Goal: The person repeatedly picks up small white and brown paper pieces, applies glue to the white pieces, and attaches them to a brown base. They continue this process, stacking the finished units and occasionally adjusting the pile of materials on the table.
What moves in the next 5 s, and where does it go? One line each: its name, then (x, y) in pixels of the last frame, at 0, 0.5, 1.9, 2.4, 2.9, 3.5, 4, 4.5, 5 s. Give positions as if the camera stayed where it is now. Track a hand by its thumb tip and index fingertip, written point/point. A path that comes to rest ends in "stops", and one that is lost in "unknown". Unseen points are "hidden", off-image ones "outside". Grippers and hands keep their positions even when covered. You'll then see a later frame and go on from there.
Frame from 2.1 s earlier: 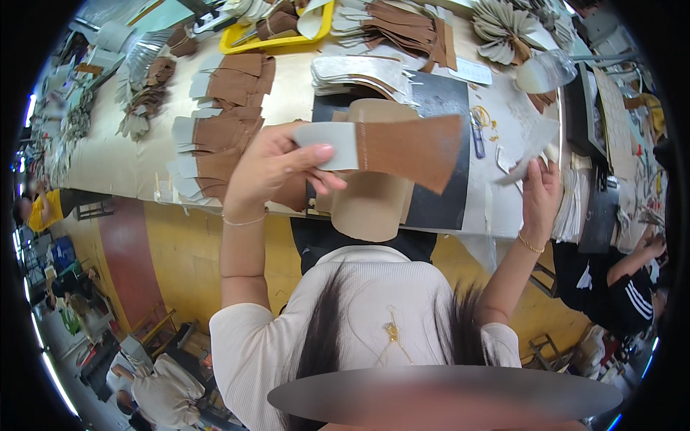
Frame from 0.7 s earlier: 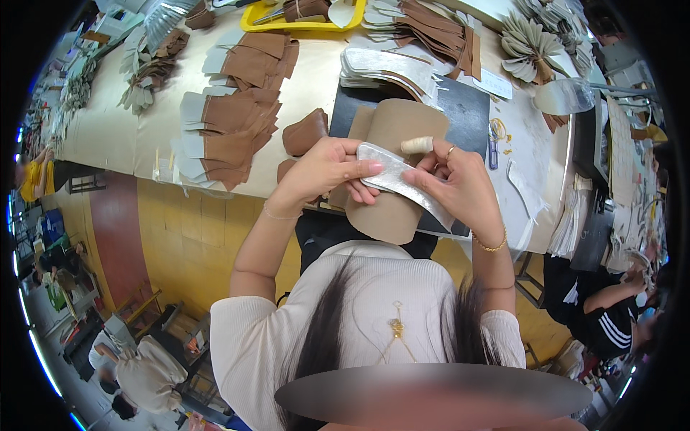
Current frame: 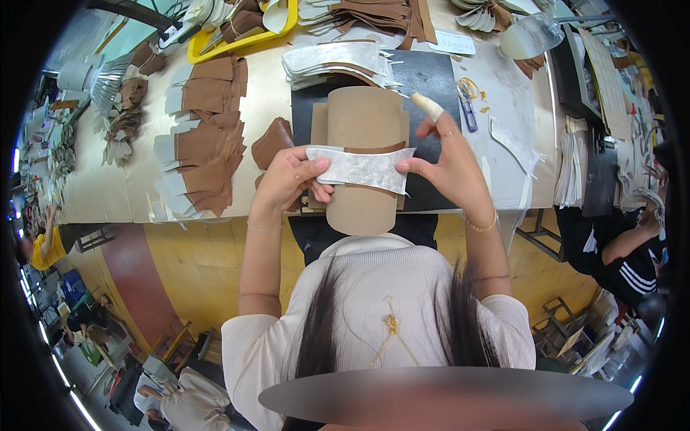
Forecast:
brown piece with grey end: (367, 150) (384, 154) hidden hidden hidden hidden hidden hidden hidden
white lining piece: (361, 169) (353, 166) (335, 55) stops
brown piece with grey end: hidden hidden hidden (205, 175) (208, 174) (391, 175) (365, 168) (365, 191) (367, 199)
white lining piece: (515, 147) (515, 147) (500, 136) (508, 143) (516, 151) (501, 139) (371, 179) (373, 177) (362, 180)
left hand: (324, 159)/(333, 162) (316, 160)/(328, 157) (175, 167)/(165, 170) (183, 183)/(165, 187) (188, 176)/(179, 185) (333, 170)/(342, 166) (306, 144)/(338, 167) (334, 168)/(340, 169) (319, 169)/(328, 169)
right hand: (399, 165)/(412, 101) (353, 231)/(329, 186) (511, 154)/(516, 144) (521, 150)/(520, 139) (518, 149)/(518, 143) (493, 123)/(492, 110) (373, 169)/(379, 164) (374, 176)/(378, 155) (392, 179)/(404, 130)

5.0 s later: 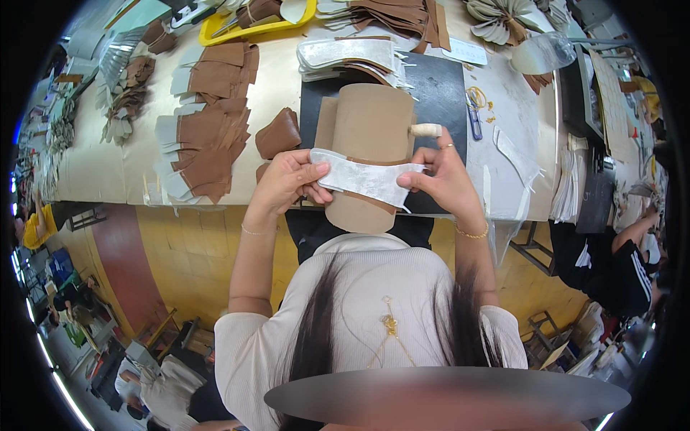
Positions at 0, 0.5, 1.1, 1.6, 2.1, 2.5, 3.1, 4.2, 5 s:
brown piece with grey end: (369, 197) (391, 139) (366, 159) hidden hidden hidden hidden hidden hidden
white lining piece: (364, 178) (391, 155) (363, 138) (354, 56) stops
brown piece with grey end: hidden hidden hidden hidden hidden hidden (203, 171) (210, 177) (220, 168)
white lining piece: (515, 157) (515, 157) (515, 157) (515, 157) (506, 147) (507, 155) (519, 156) (521, 207) (522, 205)
left hand: (325, 163)/(332, 164) (318, 150)/(323, 148) (327, 120)/(337, 116) (310, 52)/(282, 45) (340, 76)/(355, 38) (340, 44)/(349, 1) (165, 174)/(156, 179) (193, 179)/(193, 183) (183, 187)/(185, 176)
right hand: (397, 179)/(412, 132) (322, 222)/(311, 165) (453, 178)/(452, 131) (517, 168)/(524, 151) (510, 162)/(517, 149) (514, 163)/(520, 152) (516, 161)/(528, 156) (517, 195)/(525, 171) (524, 177)/(539, 153)

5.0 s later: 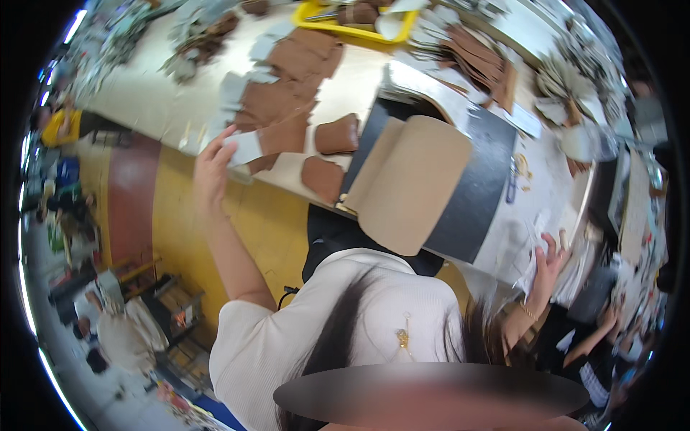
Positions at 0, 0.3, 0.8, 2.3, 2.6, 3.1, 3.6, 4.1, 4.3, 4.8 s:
brown piece with grey end: (270, 140) (324, 158) (409, 205) (419, 198) (414, 197) (440, 175) (421, 171) (426, 100) hidden hidden
white lining piece: (528, 272) (502, 249) (510, 218) (419, 215) (408, 211) (438, 190) (406, 182) (433, 89) (428, 84) (428, 84)
left hand: (230, 142)/(234, 133) (284, 155)/(294, 149) (390, 179)/(386, 185) (376, 186)/(373, 188) (378, 186)/(375, 189) (376, 173)/(376, 169) (381, 159)/(381, 160) (405, 62)/(394, 66) (345, 56)/(336, 59) (222, 131)/(209, 131)
right hand: (538, 247)/(558, 229) (508, 248)/(529, 231) (514, 226)/(513, 221) (451, 232)/(466, 195) (439, 214)/(457, 183) (367, 236)/(373, 179) (464, 213)/(463, 174) (526, 248)/(537, 245) stops

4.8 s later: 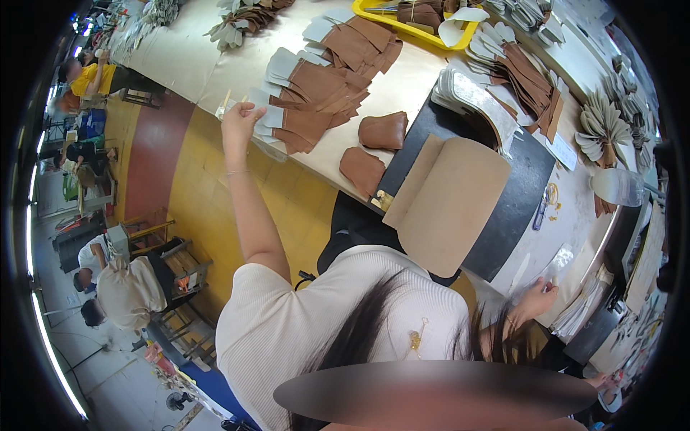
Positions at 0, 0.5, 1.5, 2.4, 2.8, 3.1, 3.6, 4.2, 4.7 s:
brown piece with grey end: (296, 122) (306, 121) (463, 224) (460, 210) (459, 207) (461, 208) (451, 207) (484, 189) (461, 181)
white lining piece: (555, 267) (553, 269) (555, 263) (455, 227) (454, 224) (454, 223) (446, 221) (482, 205) (451, 194)
left hand: (262, 109)/(249, 106) (286, 115)/(276, 119) (447, 200)/(444, 203) (437, 166)/(436, 202) (440, 200)/(440, 202) (438, 199)/(437, 201) (424, 189)/(421, 193) (423, 167)/(427, 168) (432, 173)/(430, 176)
right hand: (543, 280)/(550, 283) (549, 274)/(550, 277) (568, 247)/(569, 239) (468, 224)/(473, 222) (467, 223)/(471, 221) (466, 230)/(473, 216) (475, 236)/(494, 211) (400, 238)/(421, 178) (491, 241)/(504, 189)

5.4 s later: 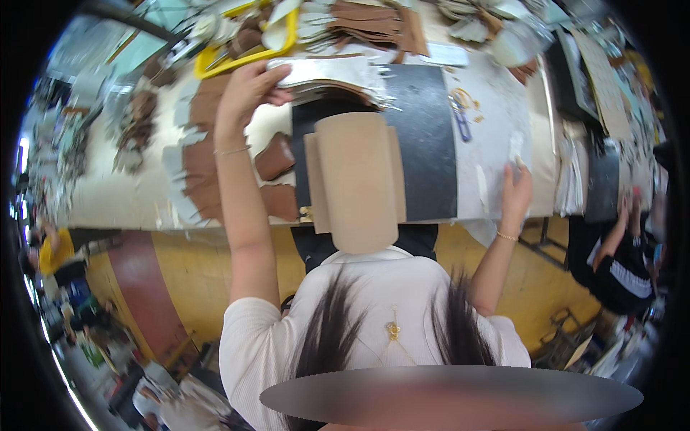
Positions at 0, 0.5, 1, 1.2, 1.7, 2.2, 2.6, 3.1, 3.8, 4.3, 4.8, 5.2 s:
brown piece with grey end: hidden (211, 195) (211, 195) (213, 195) (214, 198) (218, 191) (358, 183) (361, 172) (366, 204) (364, 170) (379, 153) (355, 157)
white lining piece: (514, 153) (515, 161) (518, 137) (518, 136) (512, 137) (505, 133) (499, 124) (350, 198) (347, 193) (353, 187) (384, 166) (348, 171)
left hand: (290, 64)/(286, 73) (180, 184)/(173, 189) (192, 201)/(175, 205) (192, 201)/(177, 205) (203, 197)/(199, 193) (201, 196)/(204, 188) (319, 179)/(328, 181) (290, 161)/(328, 181) (321, 178)/(331, 184) (320, 181)/(326, 182) (313, 171)/(318, 170) (318, 166)/(326, 165)
right hand: (508, 166)/(519, 163) (515, 162)/(527, 156) (521, 140)/(528, 150) (520, 139)/(526, 150) (515, 142)/(521, 151) (512, 137)/(513, 146) (513, 129)/(513, 118) (378, 182)/(375, 175) (371, 177)/(369, 169) (392, 181)/(391, 125) (321, 234)/(298, 187) (411, 189)/(399, 140)

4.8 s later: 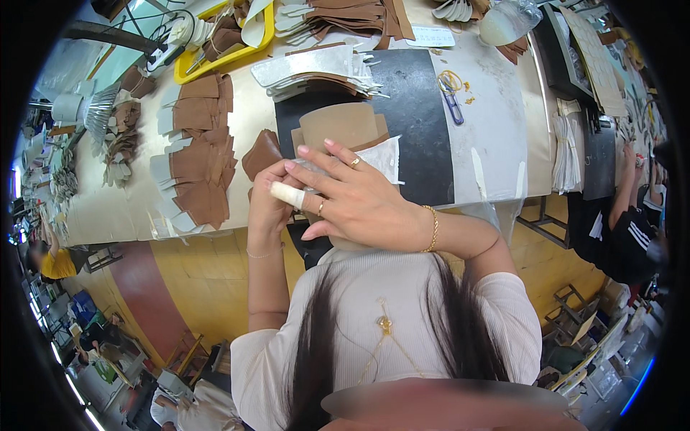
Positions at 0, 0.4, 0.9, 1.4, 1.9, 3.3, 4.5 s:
brown piece with grey end: (369, 143) (346, 150) (364, 48) hidden hidden hidden hidden
white lining piece: (375, 159) (341, 167) (313, 36) (305, 54) hidden hidden hidden
stack of white-lined brown pieces: (313, 75) (313, 75) (313, 75) (296, 73) (315, 56) (356, 63) (343, 26)
left hand: (302, 167)/(308, 166) (307, 163)/(315, 160) (209, 61)/(233, 60) (242, 61)/(257, 63) (254, 18)/(272, 12) (327, 86)/(309, 63) (353, 41)/(334, 16)
right hand: (315, 233)/(288, 187) (404, 179)/(389, 128) (328, 34)/(318, 19) (321, 68)/(311, 40) (333, 53)/(326, 35) (395, 91)/(408, 60) (355, 32)/outside

